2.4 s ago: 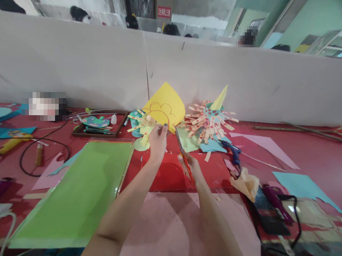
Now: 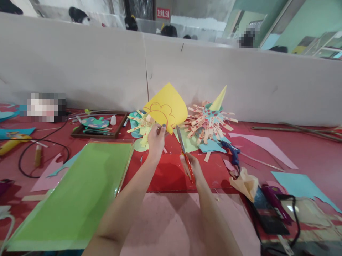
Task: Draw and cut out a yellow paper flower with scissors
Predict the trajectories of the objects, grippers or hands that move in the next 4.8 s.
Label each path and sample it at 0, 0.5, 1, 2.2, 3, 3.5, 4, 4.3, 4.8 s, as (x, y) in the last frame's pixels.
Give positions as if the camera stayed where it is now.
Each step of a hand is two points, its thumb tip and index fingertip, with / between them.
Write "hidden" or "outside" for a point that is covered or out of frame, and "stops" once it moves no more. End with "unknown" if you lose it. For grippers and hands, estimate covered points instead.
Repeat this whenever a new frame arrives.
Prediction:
yellow paper with flower drawing: (167, 108) (169, 110) (167, 109) (167, 109) (180, 116) (185, 120) (185, 123) stops
left hand: (166, 124)/(165, 128) (167, 125)/(167, 129) (166, 126)/(166, 129) (164, 124)/(163, 128) (173, 128)/(170, 132) (173, 132)/(172, 135) (173, 133)/(172, 135) (173, 132)/(173, 135) (170, 132)/(170, 135)

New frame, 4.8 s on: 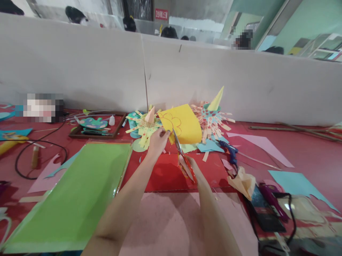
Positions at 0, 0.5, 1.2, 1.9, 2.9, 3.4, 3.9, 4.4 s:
yellow paper with flower drawing: (181, 124) (171, 118) (170, 119) (167, 119) (175, 122) (173, 123) stops
red and yellow scissors: (181, 153) (184, 152) (183, 152) (184, 151) (187, 148) stops
left hand: (168, 132)/(168, 135) (171, 131)/(170, 132) (169, 134)/(170, 135) (175, 135)/(176, 138) (183, 138)/(183, 145) unknown
right hand: (178, 155)/(181, 164) (183, 152)/(182, 162) (180, 152)/(181, 162) (183, 151)/(181, 160) stops

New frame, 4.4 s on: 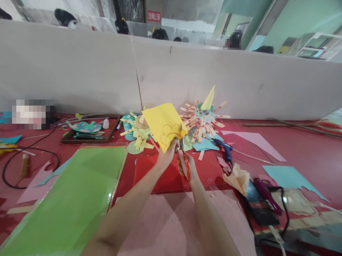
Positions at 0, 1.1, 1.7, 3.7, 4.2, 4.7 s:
yellow paper with flower drawing: (165, 124) (167, 120) (166, 119) (154, 109) (171, 120) (180, 122)
left hand: (177, 137)/(177, 147) (171, 133)/(173, 142) (167, 130)/(170, 140) (150, 127)/(153, 125) (152, 128)/(156, 123) (165, 132)/(167, 134)

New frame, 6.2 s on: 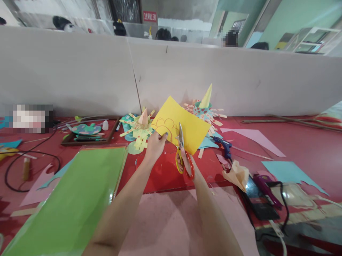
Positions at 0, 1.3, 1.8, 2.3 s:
yellow paper with flower drawing: (179, 124) (178, 123) (175, 125) (171, 127)
red and yellow scissors: (182, 149) hidden hidden (176, 153)
left hand: (166, 133)/(166, 137) (162, 130)/(163, 130) (159, 128)/(159, 131) (155, 128)/(154, 134)

